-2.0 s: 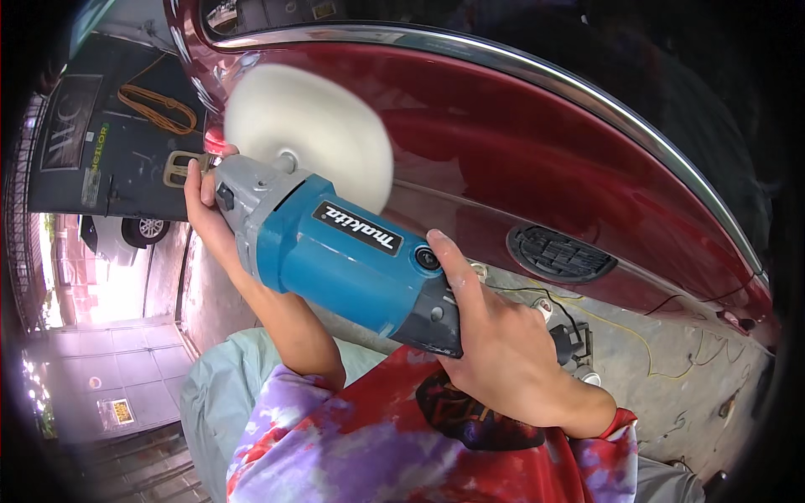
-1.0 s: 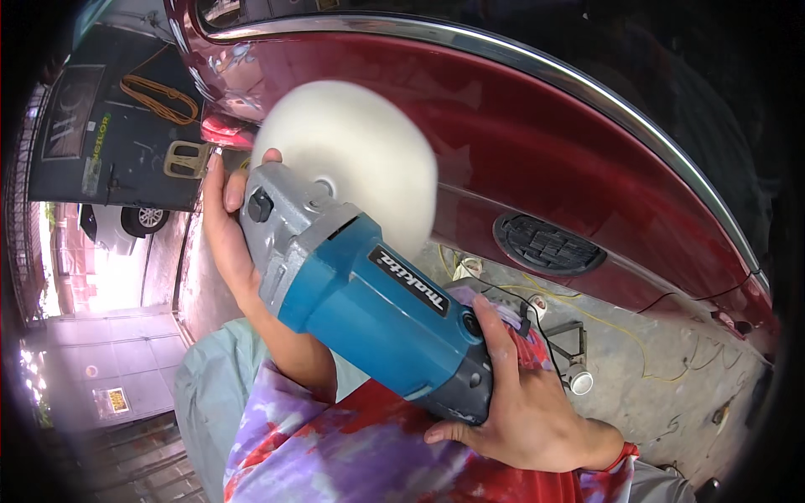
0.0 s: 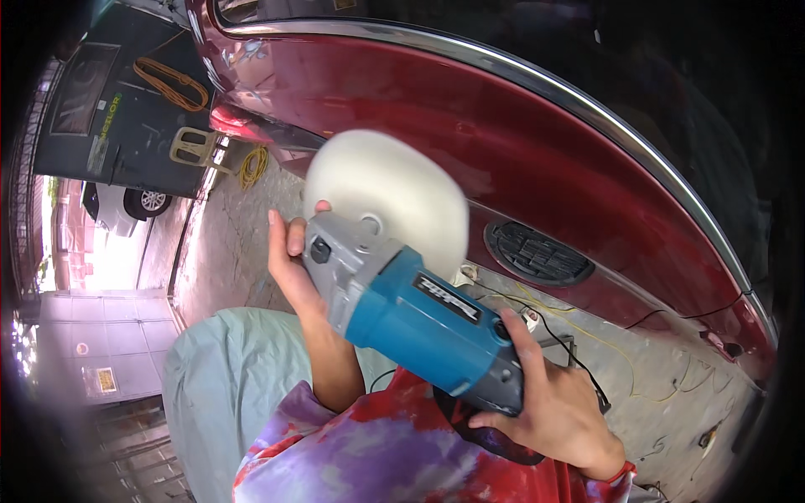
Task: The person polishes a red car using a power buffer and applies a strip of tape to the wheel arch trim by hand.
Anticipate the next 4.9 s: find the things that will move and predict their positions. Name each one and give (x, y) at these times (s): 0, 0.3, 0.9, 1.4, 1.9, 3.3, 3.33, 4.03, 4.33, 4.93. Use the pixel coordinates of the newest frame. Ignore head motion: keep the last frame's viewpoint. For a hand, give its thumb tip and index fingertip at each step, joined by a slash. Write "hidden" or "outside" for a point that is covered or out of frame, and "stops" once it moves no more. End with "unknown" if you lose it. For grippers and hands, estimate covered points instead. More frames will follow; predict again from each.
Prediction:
teal Makita power buffer with white pad: (390, 287) (447, 285) (336, 215) (296, 190) (281, 201) (304, 214) (305, 210) (261, 183) (258, 176) (478, 303)
left hand: (270, 214)/(291, 256) (291, 173)/(317, 235) (221, 150)/(237, 189) (205, 137)/(221, 168) (196, 148)/(210, 165) (212, 149)/(223, 186) (211, 145)/(222, 183) (183, 140)/(192, 169) (183, 136)/(193, 160) (351, 208)/(371, 259)
right hand: (474, 431)/(513, 311) (506, 441)/(574, 332) (449, 383)/(491, 254) (403, 356)/(427, 222) (387, 354)/(400, 225) (404, 371)/(426, 250) (404, 371)/(429, 248) (358, 334)/(368, 210) (364, 333)/(375, 202) (512, 427)/(565, 348)

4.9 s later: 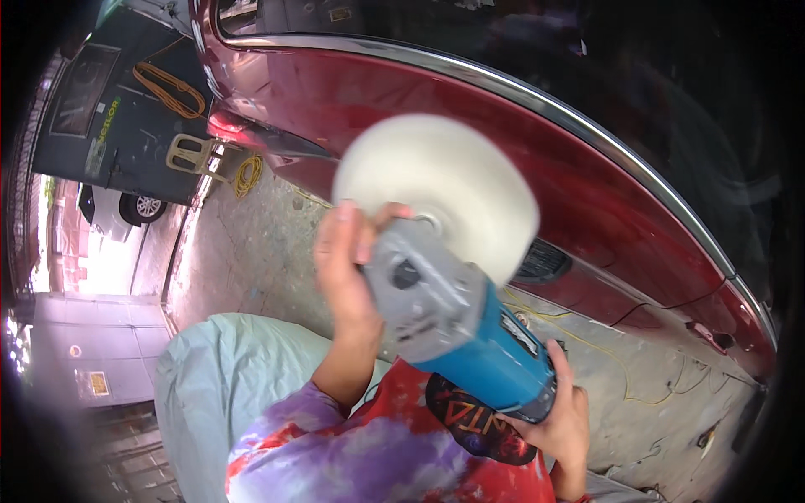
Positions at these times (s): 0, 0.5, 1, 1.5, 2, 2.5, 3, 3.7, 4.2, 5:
teal Makita power buffer with white pad: (453, 296) (490, 308) (264, 215) (429, 296) (436, 301) (295, 239) (275, 243) (248, 227) (246, 220) (313, 248)
left hand: (331, 206)/(349, 254) (404, 187)/(410, 246) (192, 144)/(194, 177) (323, 227)/(340, 264) (348, 245)/(371, 278) (211, 185)/(227, 216) (205, 193)/(215, 221) (193, 165)/(195, 194) (187, 154)/(193, 186) (248, 184)/(254, 214)
right hand: (496, 423)/(544, 341) (503, 432)/(574, 356) (342, 350)/(363, 231) (503, 393)/(527, 319) (490, 369)/(518, 313) (379, 329)/(386, 259) (358, 340)/(358, 262) (330, 338)/(339, 255) (315, 355)/(346, 266) (382, 360)/(405, 288)

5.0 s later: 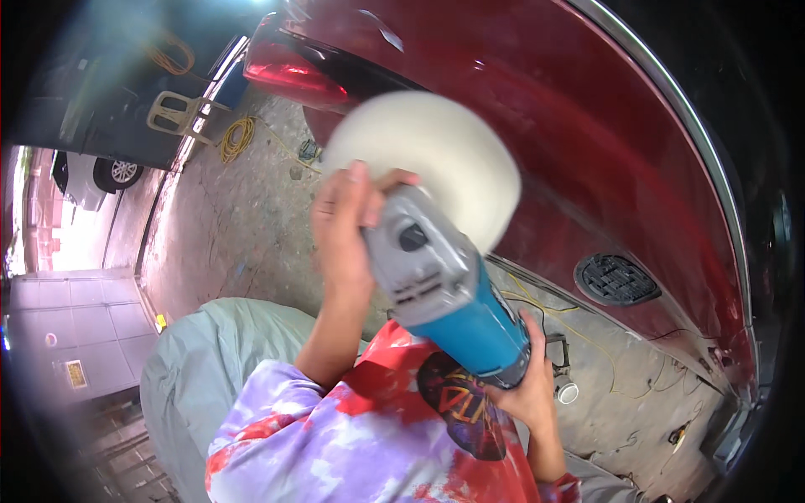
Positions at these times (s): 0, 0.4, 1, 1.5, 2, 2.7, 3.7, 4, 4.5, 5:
teal Makita power buffer with white pad: (438, 264) (406, 247) (348, 223) (326, 211) (357, 189) (347, 187) (523, 251) (385, 207) (609, 373) (409, 232)
left hand: (352, 162)/(360, 211) (326, 126)/(333, 178) (295, 110)/(289, 160) (277, 93)/(275, 132) (298, 41)/(305, 72) (282, 43)/(292, 76) (590, 234)/(588, 239) (307, 101)/(321, 139) (703, 320)/(679, 329) (289, 115)/(323, 152)
right hand: (483, 383)/(522, 310) (450, 369)/(494, 295) (380, 344)/(423, 280) (356, 331)/(404, 271) (369, 313)/(428, 251) (374, 309)/(431, 249) (435, 327)/(495, 304) (404, 335)/(467, 278) (476, 450)/(540, 428) (441, 387)/(501, 314)

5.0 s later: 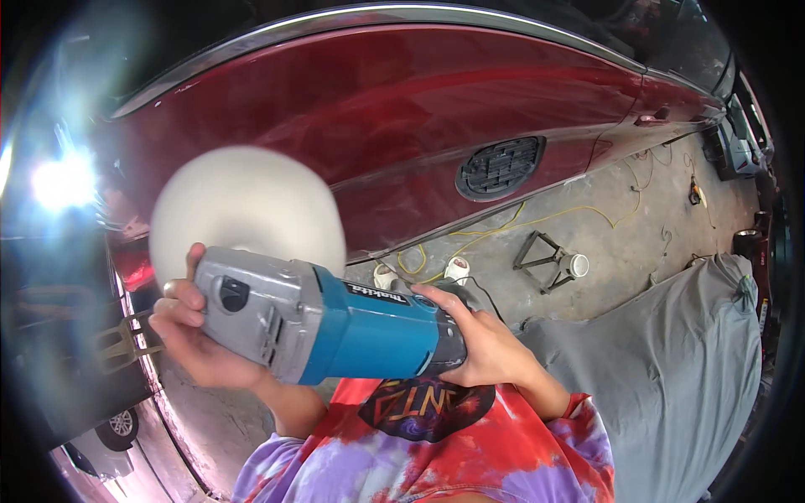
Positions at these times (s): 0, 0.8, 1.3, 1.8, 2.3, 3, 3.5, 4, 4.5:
teal Makita power buffer with white pad: (289, 308) (510, 218) (302, 292) (587, 206) (508, 215) (542, 216) (560, 205) (563, 202) (397, 281)
left hand: (157, 310)/(190, 315) (582, 198)/(573, 184) (250, 364)/(282, 283) (636, 137)/(625, 142) (523, 164)/(526, 167) (554, 132)/(561, 161) (454, 134)/(512, 159) (547, 110)/(569, 145) (264, 326)/(309, 301)
right hand: (442, 376)/(427, 288) (469, 324)/(488, 279) (378, 350)/(379, 287) (557, 328)/(577, 281) (540, 334)/(557, 260) (561, 356)/(573, 279) (619, 341)/(622, 254) (606, 338)/(614, 261) (518, 322)/(494, 248)

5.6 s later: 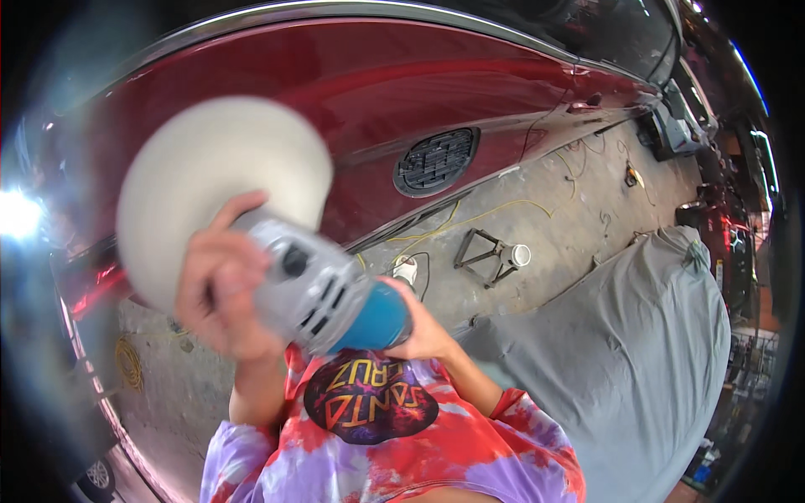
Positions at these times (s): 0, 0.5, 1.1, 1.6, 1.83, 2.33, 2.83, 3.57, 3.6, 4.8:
teal Makita power buffer with white pad: (292, 270) (409, 230) (567, 172) (348, 261) (302, 283) (528, 167) (452, 189) (491, 188) (513, 181) (520, 183)
left hand: (232, 265)/(254, 270) (419, 169)/(419, 174) (622, 120)/(609, 122) (346, 232)/(346, 239) (287, 270)/(290, 271) (585, 120)/(568, 123) (505, 132)/(494, 138) (456, 92)/(464, 120) (499, 87)/(499, 113) (553, 101)/(543, 120)
right hand: (378, 351)/(378, 274) (413, 337)/(431, 267) (517, 249)/(515, 229) (387, 337)/(392, 273) (360, 344)/(352, 279) (466, 257)/(479, 224) (408, 289)/(432, 241) (496, 325)/(516, 262) (506, 319)/(525, 260) (497, 305)/(516, 248)

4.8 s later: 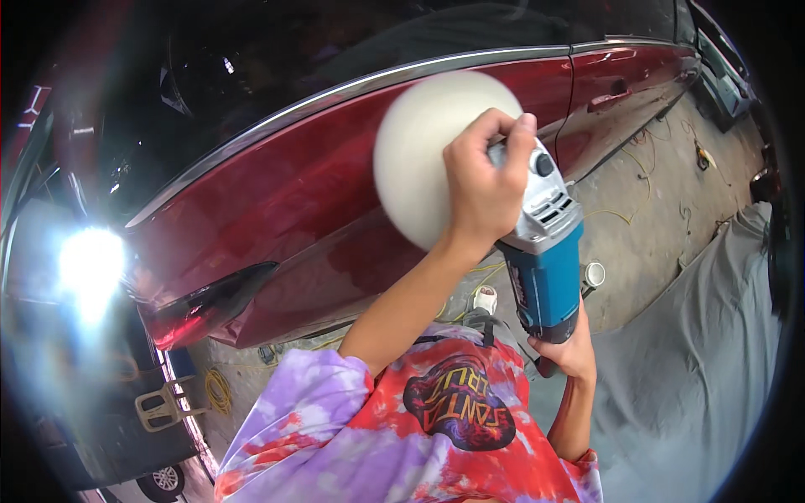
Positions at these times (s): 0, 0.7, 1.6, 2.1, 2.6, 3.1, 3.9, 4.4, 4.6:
teal Makita power buffer with white pad: (526, 216) (288, 330) (473, 250) (411, 292) (521, 215) (353, 334) (463, 267) (372, 303) (493, 251)
left hand: (519, 123)/(521, 146) (174, 333)/(199, 334) (431, 175)/(446, 182) (401, 278)/(395, 279) (584, 190)/(572, 188) (302, 334)/(307, 332) (399, 225)/(401, 231) (251, 298)/(278, 302) (410, 182)/(426, 193)
right hand: (528, 343)/(550, 281) (417, 378)/(398, 304) (522, 367)/(538, 295) (442, 362)/(451, 314) (489, 322)/(494, 300) (427, 382)/(430, 324) (497, 374)/(516, 316) (495, 400)/(505, 322) (553, 390)/(575, 312)

